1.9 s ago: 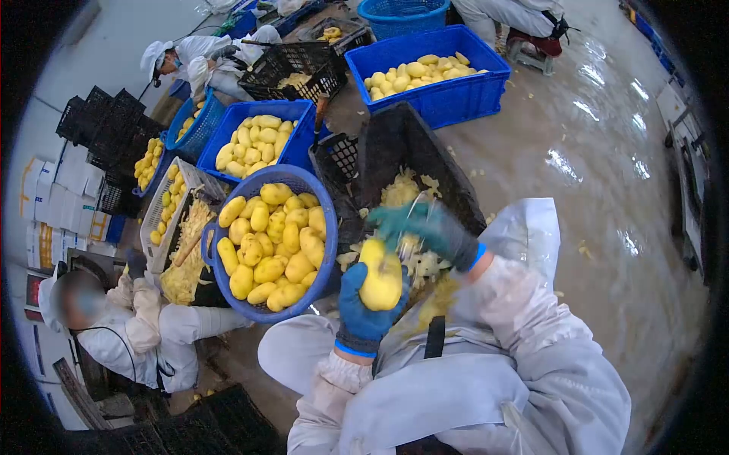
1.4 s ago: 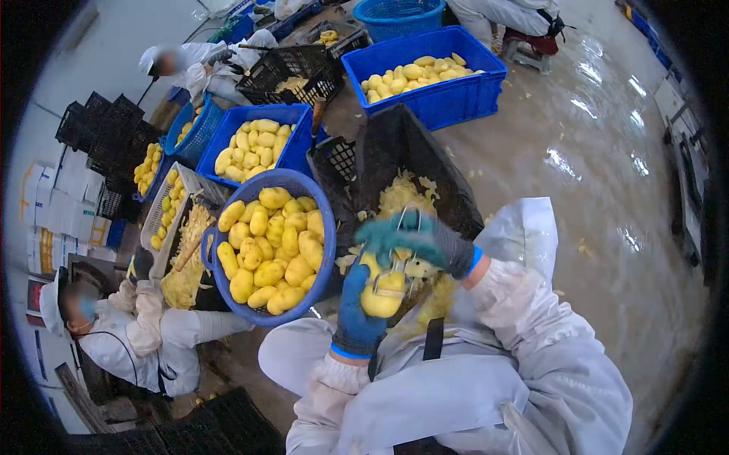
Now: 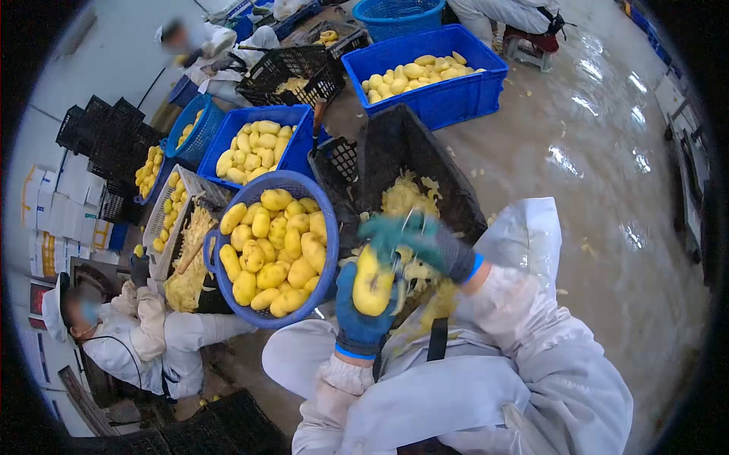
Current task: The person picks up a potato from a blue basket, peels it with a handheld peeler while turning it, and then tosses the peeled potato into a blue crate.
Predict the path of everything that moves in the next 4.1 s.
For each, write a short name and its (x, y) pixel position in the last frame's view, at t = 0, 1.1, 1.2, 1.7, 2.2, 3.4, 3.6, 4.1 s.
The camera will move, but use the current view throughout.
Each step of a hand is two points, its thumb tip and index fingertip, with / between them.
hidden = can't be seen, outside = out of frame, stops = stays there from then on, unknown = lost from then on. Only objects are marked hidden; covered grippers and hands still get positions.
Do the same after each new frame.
large yellow potato: (372, 281) (380, 291) (381, 292) (379, 286) (374, 290) (389, 302) (393, 305) (389, 300)
metal handheld peeler: (403, 253) (413, 209) (400, 237) (416, 216) (428, 202) (404, 270) (401, 275) (423, 225)
left hand: (365, 278)/(374, 252) (405, 300)/(379, 267) (391, 293)/(379, 267) (363, 280)/(375, 255) (352, 279)/(367, 254) (384, 296)/(395, 271) (392, 310)/(397, 286) (407, 314)/(383, 269)
right hand: (403, 221)/(387, 225) (402, 211)/(391, 203) (402, 219)/(384, 220) (416, 200)/(396, 204) (435, 177)/(415, 179) (399, 244)/(383, 256) (396, 254)/(383, 260) (418, 206)/(407, 211)

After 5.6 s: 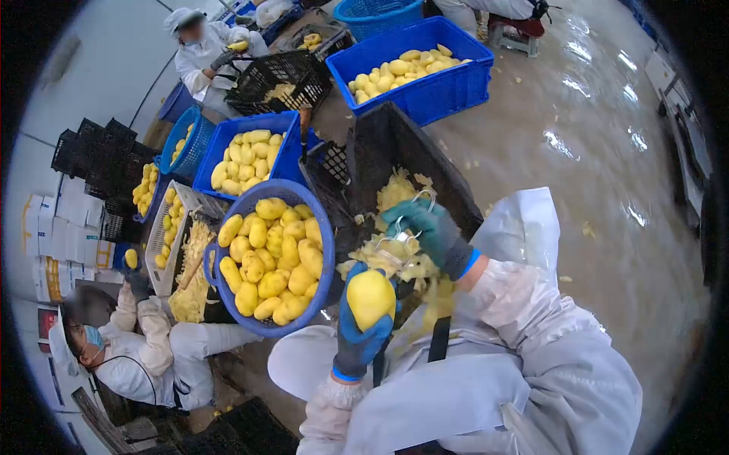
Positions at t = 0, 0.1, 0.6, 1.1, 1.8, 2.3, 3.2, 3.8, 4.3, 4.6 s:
metal handheld peeler: (404, 232) (400, 245) (400, 232) (390, 253) (394, 244) (404, 224) (396, 232) (403, 216) (406, 213) (415, 204)
left hand: (390, 314)/(357, 269) (392, 321)/(358, 274) (368, 316)/(361, 274) (362, 296)/(379, 270) (378, 287)/(375, 261) (355, 278)/(370, 260) (365, 283)/(369, 262) (356, 291)/(364, 261) (383, 289)/(382, 264) (397, 292)/(379, 265)
right hand: (404, 207)/(382, 220) (400, 220)/(378, 229) (396, 219)/(384, 217) (384, 241)/(368, 234) (389, 244)/(375, 234) (398, 211)/(385, 210) (393, 217)/(379, 215) (394, 202)/(380, 199) (403, 205)/(392, 202) (406, 193)/(392, 191)

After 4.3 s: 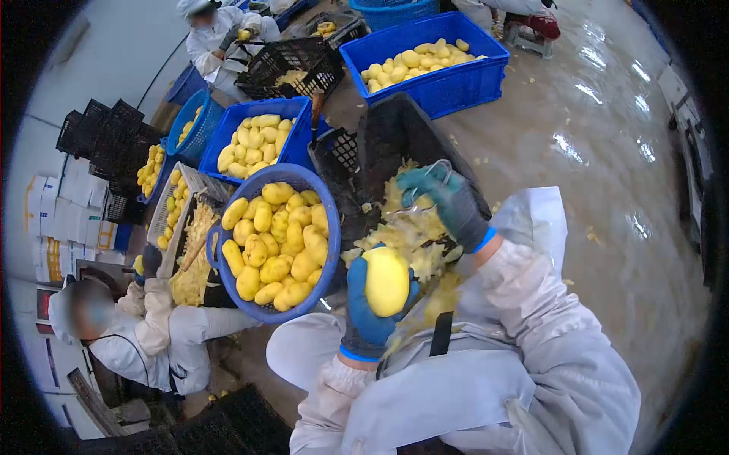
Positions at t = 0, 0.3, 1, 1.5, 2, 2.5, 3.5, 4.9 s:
metal handheld peeler: (418, 201) (427, 193) (406, 241) (408, 235) (419, 219) (418, 216) (409, 244) (399, 265)
left hand: (392, 277)/(391, 252) (405, 281)/(388, 252) (375, 273)/(388, 248) (360, 266)/(391, 247) (360, 269)/(388, 249) (362, 272)/(391, 253) (362, 265)/(383, 248) (406, 273)/(390, 251)
right hand: (416, 193)/(404, 190) (419, 182)/(404, 179) (403, 222)/(384, 222) (401, 212)/(387, 217) (416, 197)/(401, 199) (417, 192)/(400, 196) (406, 227)/(393, 220) (399, 227)/(386, 220)

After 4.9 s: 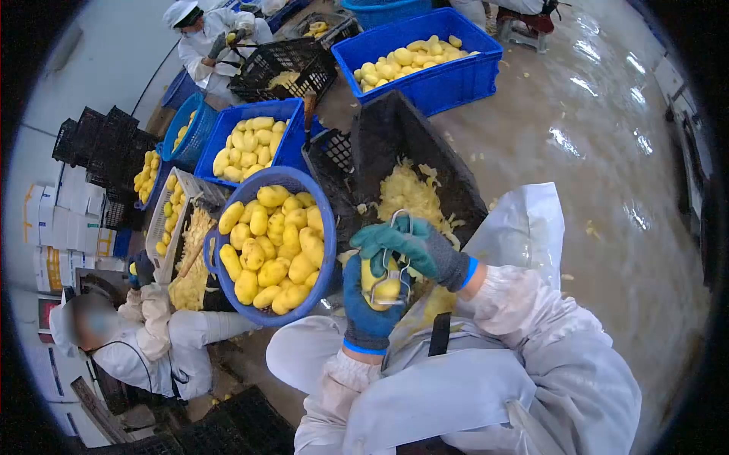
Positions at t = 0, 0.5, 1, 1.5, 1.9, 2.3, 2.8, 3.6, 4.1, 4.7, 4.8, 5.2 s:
large yellow potato: (380, 281) (383, 294) (374, 299) (366, 284) (387, 277) (388, 291) (390, 291) (386, 287) (390, 281) (389, 282) (387, 285) (375, 281)
metal handheld peeler: (393, 267) (397, 247) (408, 232) (425, 208) (419, 252) (410, 258) (414, 216) (419, 213) (401, 246) (415, 215) (422, 216) (417, 209)
left hand: (401, 275)/(384, 253) (367, 271)/(390, 253) (399, 292)/(393, 262) (333, 272)/(358, 249) (390, 287)/(391, 264) (409, 304)/(385, 268) (401, 300)/(373, 263) (407, 298)/(377, 269) (409, 293)/(383, 267) (410, 297)/(386, 272) (410, 297)/(384, 270) (393, 290)/(374, 261)
right hand: (392, 229)/(380, 222) (394, 218)/(376, 225) (394, 228)/(379, 221) (415, 198)/(406, 191) (424, 213)/(392, 221) (403, 229)/(394, 244) (408, 206)/(401, 203) (417, 199)/(407, 206) (403, 214)/(396, 218) (414, 194)/(405, 199) (411, 198)/(402, 204) (414, 194)/(408, 195)

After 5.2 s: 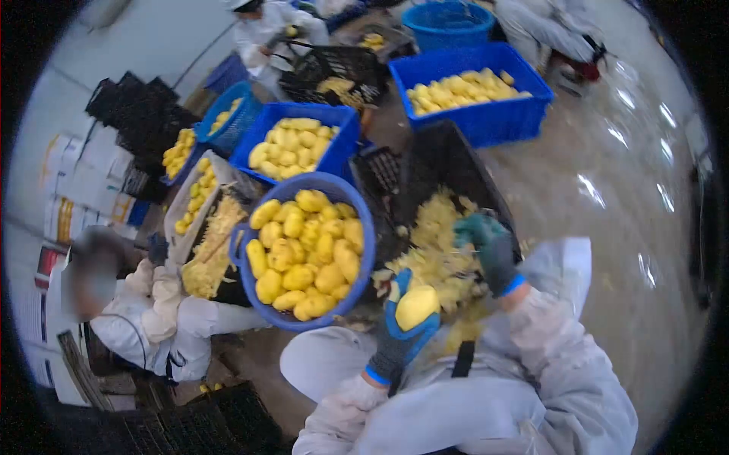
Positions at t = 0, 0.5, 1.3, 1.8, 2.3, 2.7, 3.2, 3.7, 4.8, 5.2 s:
large yellow potato: (416, 306) (251, 152) hidden hidden hidden hidden hidden hidden hidden hidden
metal handheld peeler: (467, 245) (486, 230) (483, 238) (412, 284) (446, 255) (435, 289) (452, 252) (466, 238) (467, 241) (444, 274)
oblong yellow potato: (313, 307) (313, 307) (318, 294) (409, 326) (406, 319) (419, 318) (416, 313) (428, 310) stops
left hand: (432, 317)/(417, 287) (283, 217)/(285, 200) (328, 289)/(333, 275) (406, 321)/(414, 288) (422, 318)/(414, 288) (392, 295)/(423, 283) (393, 292)/(428, 280) (439, 324)/(423, 282) (438, 333)/(418, 283) (428, 317)/(423, 282)
right hand: (467, 230)/(460, 229) (489, 197)/(479, 207) (482, 208)/(474, 216) (403, 276)/(397, 266) (438, 243)/(425, 236) (445, 253)/(428, 249) (444, 244)/(430, 235) (457, 232)/(446, 228) (469, 218)/(448, 224) (460, 230)/(438, 237)

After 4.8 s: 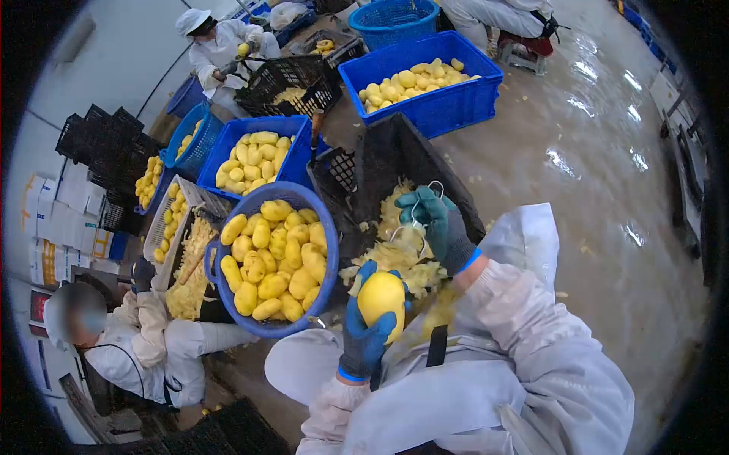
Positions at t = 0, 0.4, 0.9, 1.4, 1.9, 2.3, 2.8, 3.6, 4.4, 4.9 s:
metal handheld peeler: (416, 223) (397, 259) (406, 240) (419, 223) (408, 225) (395, 254) (405, 226) (407, 224) (419, 223) (407, 238)
left hand: (397, 316)/(374, 271) (386, 302)/(379, 269) (384, 291)/(380, 270) (374, 302)/(370, 269) (401, 293)/(379, 268) (370, 284)/(375, 261) (371, 282)/(374, 263) (394, 298)/(384, 270) (403, 316)/(379, 272) (390, 305)/(382, 270)
right hand: (414, 200)/(396, 210) (405, 213)/(387, 224) (409, 215)/(390, 222) (415, 210)/(396, 213) (407, 217)/(390, 216) (408, 217)/(385, 225) (403, 216)/(382, 222) (402, 219)/(385, 222) (417, 207)/(405, 212) (414, 211)/(396, 220)

